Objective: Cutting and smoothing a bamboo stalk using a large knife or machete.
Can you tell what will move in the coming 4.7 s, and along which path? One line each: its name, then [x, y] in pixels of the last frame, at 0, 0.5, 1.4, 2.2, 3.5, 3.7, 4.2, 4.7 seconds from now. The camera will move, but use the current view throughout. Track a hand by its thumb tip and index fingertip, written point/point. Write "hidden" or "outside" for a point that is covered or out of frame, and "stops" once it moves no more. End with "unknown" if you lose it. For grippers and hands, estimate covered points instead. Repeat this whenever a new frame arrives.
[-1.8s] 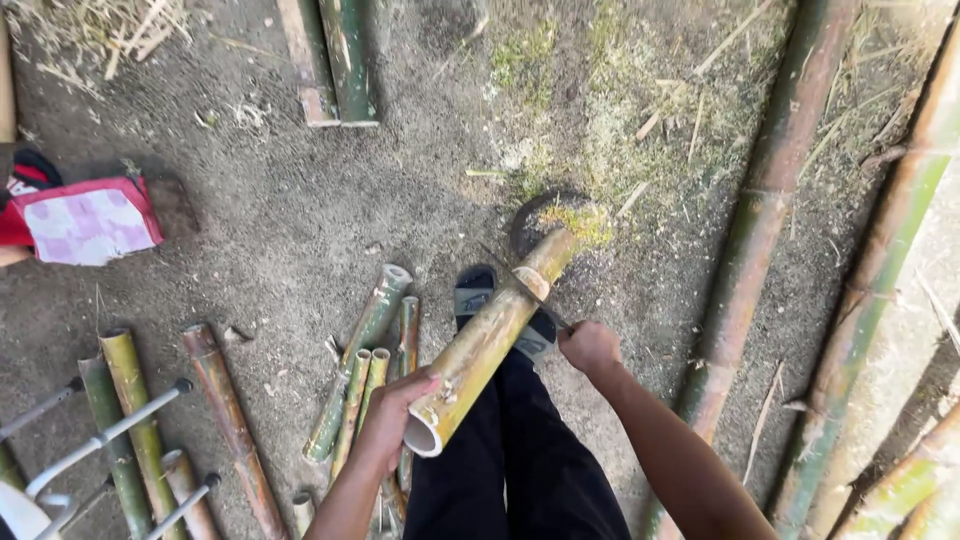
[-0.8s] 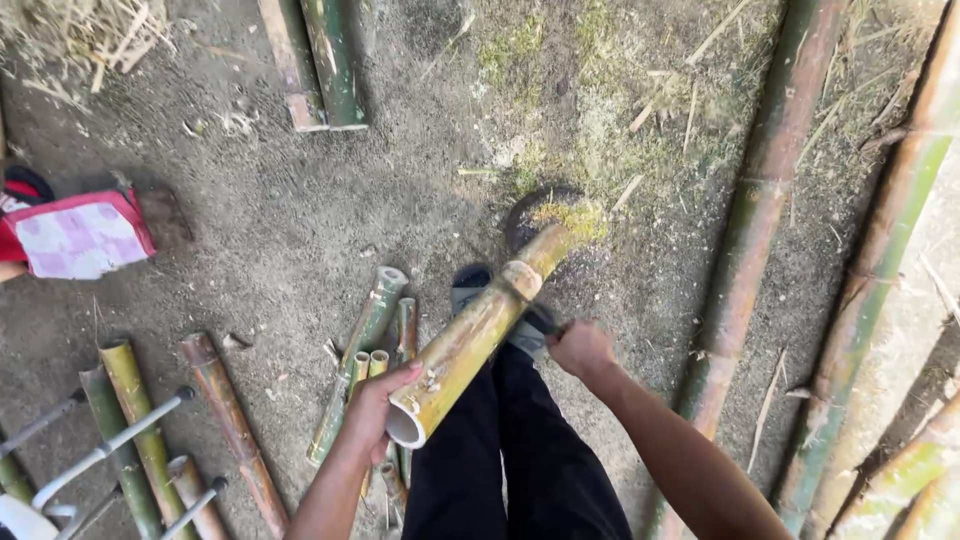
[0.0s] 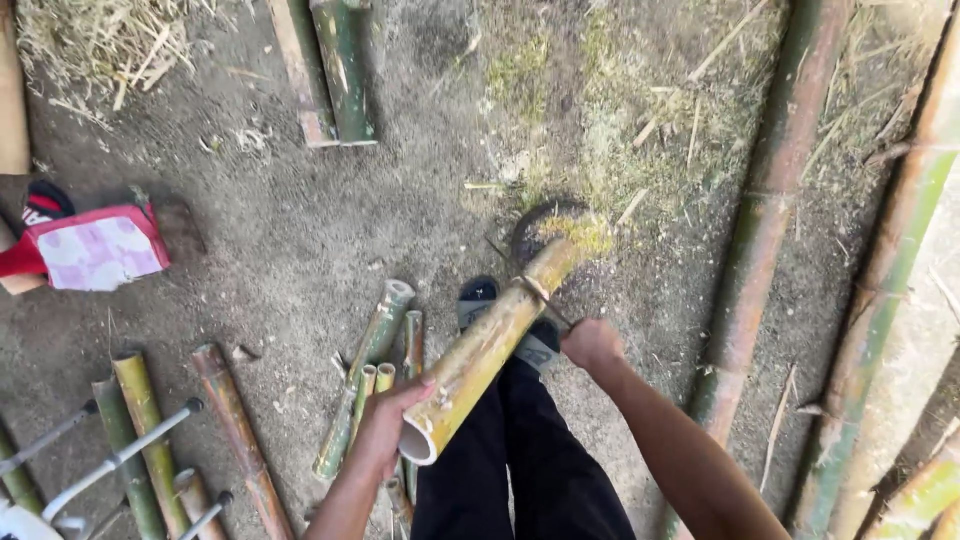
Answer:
thick yellowish scraped bamboo tube: [487, 347] [484, 341] [457, 327] [480, 334] [502, 331] stops
long dark machete: [549, 303] [547, 313] [519, 309] [514, 320] [496, 375] [486, 386] [521, 366] [520, 377]
left hand: [427, 383]/[432, 374] [420, 376]/[434, 372] [349, 345]/[379, 346] [435, 412]/[403, 360] [472, 417]/[424, 370] [473, 413]/[423, 364] stops
right hand: [558, 327]/[577, 333] [560, 339]/[575, 356] [554, 360]/[563, 348] [518, 358]/[535, 371] [518, 412]/[527, 418] [519, 421]/[531, 426] [540, 405]/[548, 414] [534, 421]/[543, 426]

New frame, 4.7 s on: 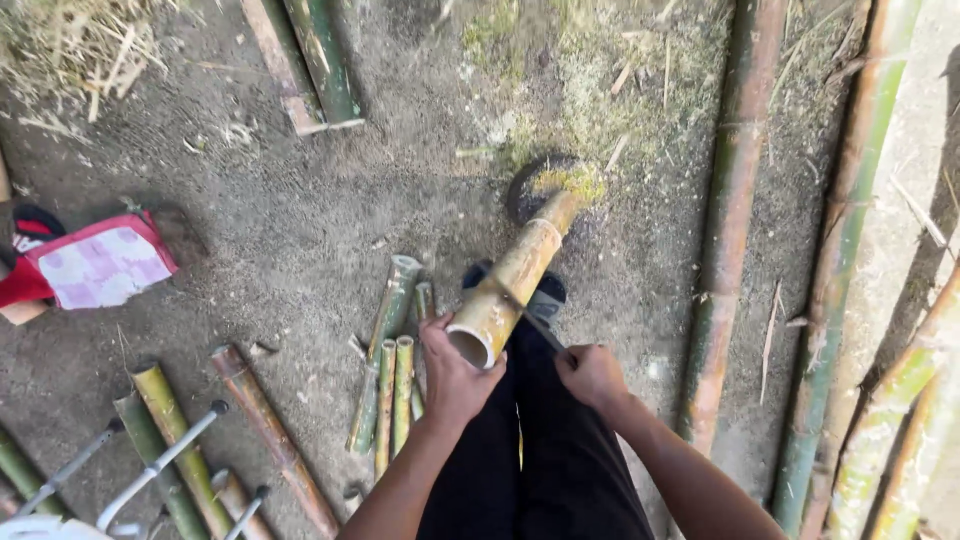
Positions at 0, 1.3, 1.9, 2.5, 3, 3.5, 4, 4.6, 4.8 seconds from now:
long dark machete: [534, 324] [542, 326] [506, 349] [526, 314] [522, 318] [520, 339] [521, 337] [515, 322] [512, 320]
right hand: [553, 362]/[563, 367] [562, 367]/[570, 373] [541, 385]/[555, 390] [537, 350]/[550, 358] [537, 363]/[545, 365] [542, 374]/[556, 381] [551, 372]/[553, 372] [543, 364]/[556, 373] [540, 361]/[553, 369]

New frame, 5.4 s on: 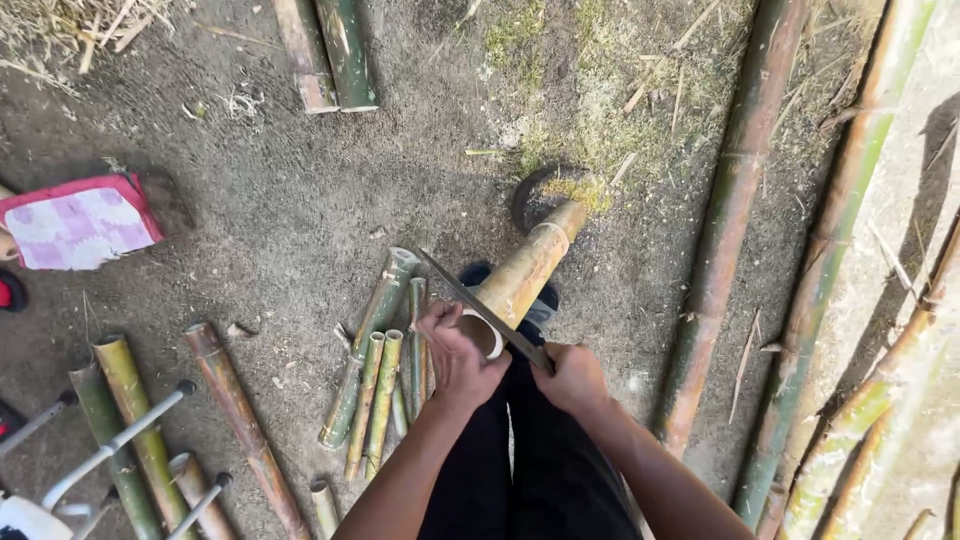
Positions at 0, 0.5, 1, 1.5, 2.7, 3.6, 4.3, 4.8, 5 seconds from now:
thick yellowish scraped bamboo tube: [521, 276] [525, 254] [518, 278] [520, 272] [514, 268] [513, 266] [523, 275] [524, 284] [521, 285]
long dark machete: [504, 328] [525, 322] [515, 350] [528, 338] [507, 333] [492, 291] [479, 318] [507, 339] [509, 337]
left hand: [506, 349]/[457, 311] [508, 337]/[451, 300] [502, 349]/[452, 317] [501, 344]/[445, 307] [508, 334]/[439, 300] [452, 296]/[448, 298] [463, 313]/[470, 312] [448, 321]/[464, 330] [456, 330]/[458, 334]
right hand: [531, 362]/[544, 368] [542, 373]/[555, 375] [545, 391]/[558, 395] [562, 375]/[567, 381] [539, 370]/[551, 377] [519, 326]/[532, 342] [500, 361]/[519, 371] [519, 349]/[541, 366] [514, 363]/[541, 386]

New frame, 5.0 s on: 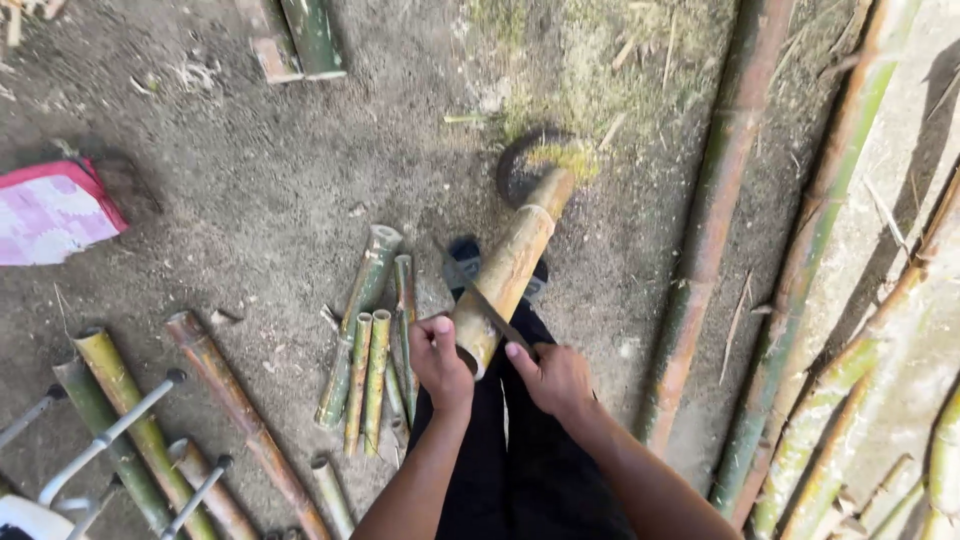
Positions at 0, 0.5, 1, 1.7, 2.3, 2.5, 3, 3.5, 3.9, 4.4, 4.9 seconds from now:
thick yellowish scraped bamboo tube: [509, 270] [510, 267] [505, 255] [508, 278] [507, 273] [512, 273] [503, 265] [501, 277] [499, 274] [492, 273] [490, 275]
long dark machete: [499, 322] [497, 327] [490, 329] [515, 337] [516, 333] [519, 312] [502, 327] [530, 281] [537, 273] [517, 274] [518, 282]
left hand: [443, 321]/[446, 323] [448, 313]/[452, 316] [425, 304]/[443, 317] [407, 324]/[449, 319] [419, 319]/[452, 318] [432, 319]/[453, 321] [421, 313]/[430, 314] [413, 320]/[436, 323] [408, 321]/[431, 319] [397, 320]/[416, 316] [391, 322]/[410, 315]
right hand: [506, 349]/[535, 370] [506, 361]/[538, 378] [502, 366]/[535, 378] [528, 345]/[554, 367] [536, 341]/[563, 365] [538, 330]/[564, 349] [520, 362]/[550, 368] [539, 305]/[571, 336] [540, 295]/[573, 328] [522, 294]/[558, 320] [523, 299]/[551, 324]

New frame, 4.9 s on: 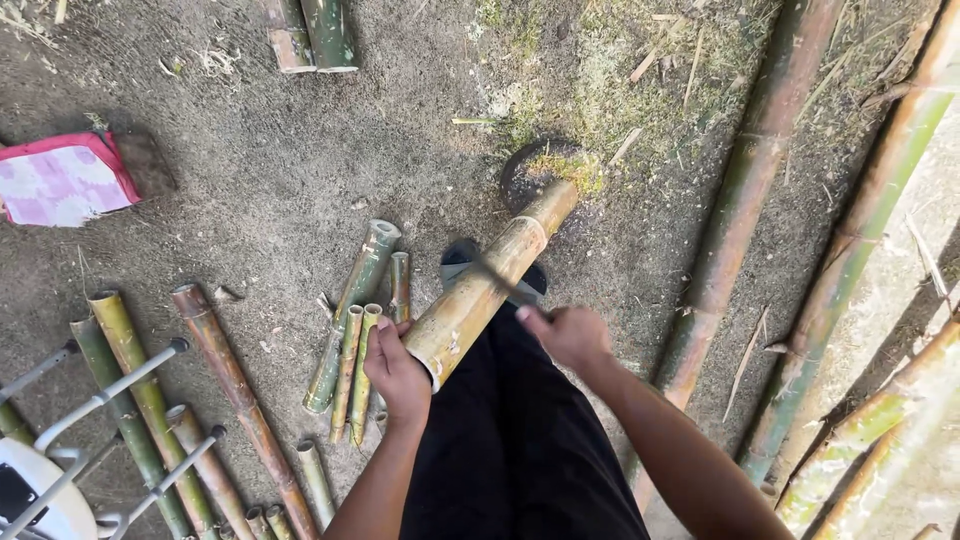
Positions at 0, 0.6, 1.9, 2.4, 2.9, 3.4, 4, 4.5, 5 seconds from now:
thick yellowish scraped bamboo tube: [486, 287] [488, 286] [486, 283] [486, 277] [488, 276] [486, 275] [484, 264] [488, 270] [491, 274]
long dark machete: [519, 295] [516, 341] [551, 297] [532, 315] [524, 329] [549, 288] [529, 323] [544, 282] [562, 264]
right hand: [521, 313]/[549, 341] [509, 347]/[543, 356] [536, 301]/[571, 334] [519, 323]/[550, 327] [514, 337]/[537, 336] [540, 296]/[563, 323] [522, 326]/[550, 338] [528, 295]/[557, 310] [555, 266]/[579, 312]

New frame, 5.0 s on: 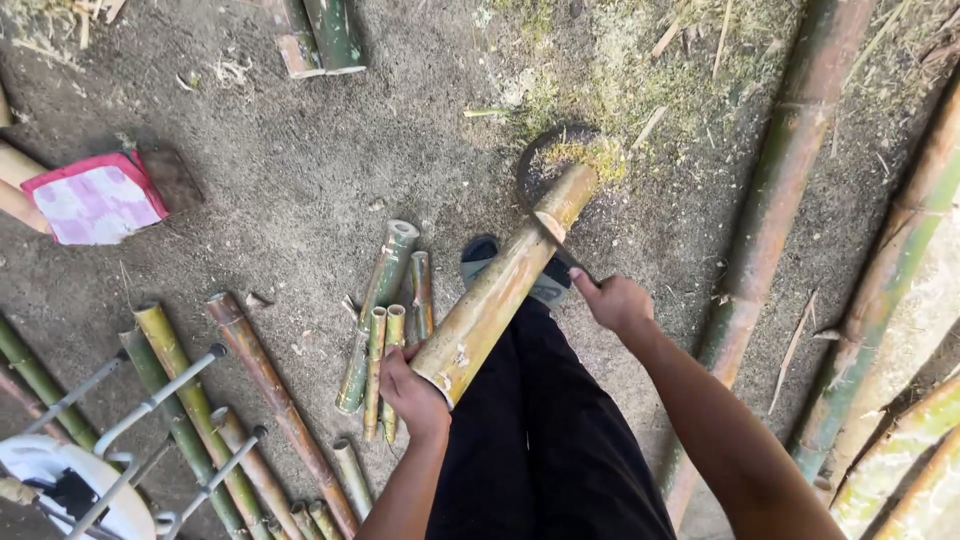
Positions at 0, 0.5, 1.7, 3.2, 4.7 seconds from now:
long dark machete: [578, 270] [551, 306] [567, 274] [580, 264] [560, 305]
left hand: [390, 351]/[418, 348] [393, 350]/[425, 344] [393, 351]/[423, 348] [386, 346]/[417, 347] [413, 325]/[429, 324]
right hand: [571, 273]/[598, 318] [537, 296]/[572, 322] [542, 283]/[574, 292] [571, 273]/[592, 302] [559, 313]/[576, 331]

